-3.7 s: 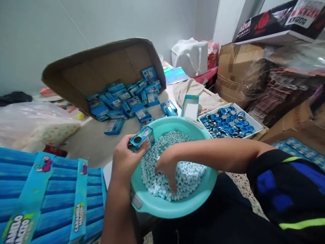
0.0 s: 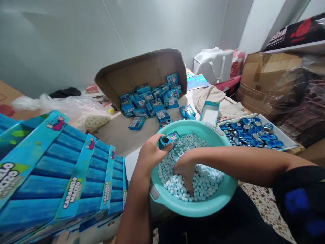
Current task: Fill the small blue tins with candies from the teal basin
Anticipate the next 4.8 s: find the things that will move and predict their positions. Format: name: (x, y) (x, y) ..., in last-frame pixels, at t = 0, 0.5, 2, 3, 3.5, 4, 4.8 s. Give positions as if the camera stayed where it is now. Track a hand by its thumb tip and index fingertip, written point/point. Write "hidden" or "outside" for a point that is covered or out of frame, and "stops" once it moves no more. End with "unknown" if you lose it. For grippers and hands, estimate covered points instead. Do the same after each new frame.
small blue candy tin: (168, 141) (168, 140) (179, 156) (174, 151) (174, 150) (171, 147) (164, 137)
left hand: (171, 145)/(168, 140) (171, 145)/(167, 139) (180, 160)/(181, 148) (179, 156)/(178, 145) (179, 156)/(178, 145) (177, 153)/(175, 144) (169, 142)/(164, 134)

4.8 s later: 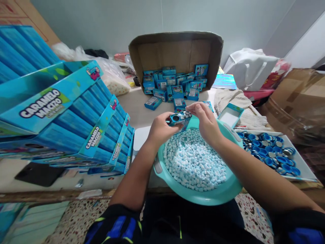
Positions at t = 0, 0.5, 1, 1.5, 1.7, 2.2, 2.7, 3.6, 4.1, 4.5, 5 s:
left hand: (183, 126)/(179, 117) (178, 126)/(179, 119) (176, 125)/(177, 125) (179, 125)/(178, 124) (180, 126)/(181, 120) (181, 126)/(180, 119) (179, 120)/(173, 113) (180, 119)/(174, 109) (180, 118)/(172, 109) (179, 119)/(172, 110) (181, 123)/(176, 116)
right hand: (195, 104)/(188, 111) (173, 127)/(174, 117) (168, 137)/(164, 122) (171, 135)/(166, 113) (176, 128)/(170, 114) (178, 123)/(174, 122) (181, 124)/(182, 106) (170, 141)/(174, 134) (166, 163)/(163, 146) (169, 169)/(161, 145) (170, 158)/(169, 154)

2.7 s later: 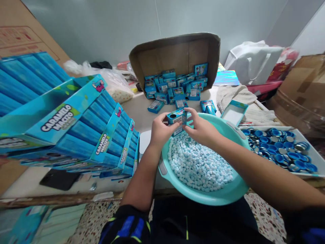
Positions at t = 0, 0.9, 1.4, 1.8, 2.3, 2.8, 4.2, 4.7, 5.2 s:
small blue candy tin: (177, 121) (179, 118) (178, 118) (177, 118) (178, 122) (180, 126) (182, 130) (180, 127) (178, 125)
handful of pale blue candies: hidden hidden hidden hidden (176, 150) (191, 126) (186, 126) hidden hidden
left hand: (181, 122)/(175, 116) (182, 120)/(176, 111) (182, 120)/(174, 112) (181, 121)/(174, 112) (183, 125)/(178, 118) (186, 133)/(184, 127) (190, 136)/(188, 129) (186, 132)/(185, 126) (185, 127)/(180, 121)
right hand: (183, 126)/(183, 108) (174, 142)/(179, 136) (171, 165)/(168, 148) (175, 170)/(166, 148) (175, 160)/(174, 155) (182, 121)/(185, 127) (188, 113)/(189, 123) (184, 117)/(186, 129) (182, 119)/(185, 126)

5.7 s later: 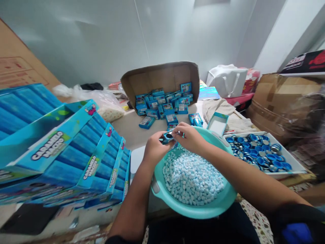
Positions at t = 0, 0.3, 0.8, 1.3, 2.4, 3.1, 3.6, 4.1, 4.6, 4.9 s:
small blue candy tin: (169, 139) (168, 137) (168, 135) (169, 136) (163, 131) (144, 135) (144, 148) (145, 154) stops
left hand: (175, 141)/(171, 135) (175, 139)/(170, 133) (174, 137)/(169, 131) (176, 139)/(171, 131) (168, 132)/(160, 127) (149, 138)/(138, 131) (148, 149)/(143, 152) (158, 161)/(154, 162) (194, 203)/(194, 198) (194, 205)/(190, 200)
right hand: (174, 135)/(172, 137) (173, 133)/(172, 135) (175, 128)/(174, 131) (173, 132)/(176, 134) (172, 132)/(178, 134) (173, 177)/(173, 163) (174, 176)/(174, 171) (179, 167)/(180, 170) (185, 173)/(185, 173) (184, 175)/(185, 174)

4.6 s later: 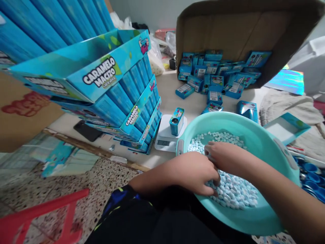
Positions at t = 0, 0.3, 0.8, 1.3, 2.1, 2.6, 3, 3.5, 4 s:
left hand: (215, 192)/(214, 187) (214, 194)/(209, 187) (214, 193)/(203, 187) (217, 195)/(199, 186) (220, 201)/(207, 193) (223, 198)/(218, 186) (221, 196)/(214, 185) (220, 195)/(216, 184) (220, 193)/(219, 183)
right hand: (210, 158)/(209, 158) (208, 160)/(208, 158) (209, 149)/(207, 153) (206, 137)/(202, 139) (177, 121)/(172, 120) (199, 136)/(195, 139) (194, 151)/(191, 145) (197, 156)/(196, 155) unknown

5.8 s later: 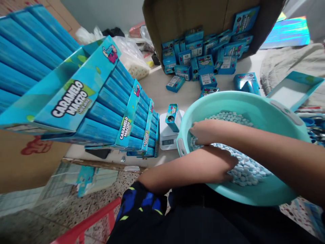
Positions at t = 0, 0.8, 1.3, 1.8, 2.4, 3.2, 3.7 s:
left hand: (233, 175)/(229, 170) (236, 183)/(220, 173) (233, 178)/(226, 170) (233, 176)/(227, 171) stops

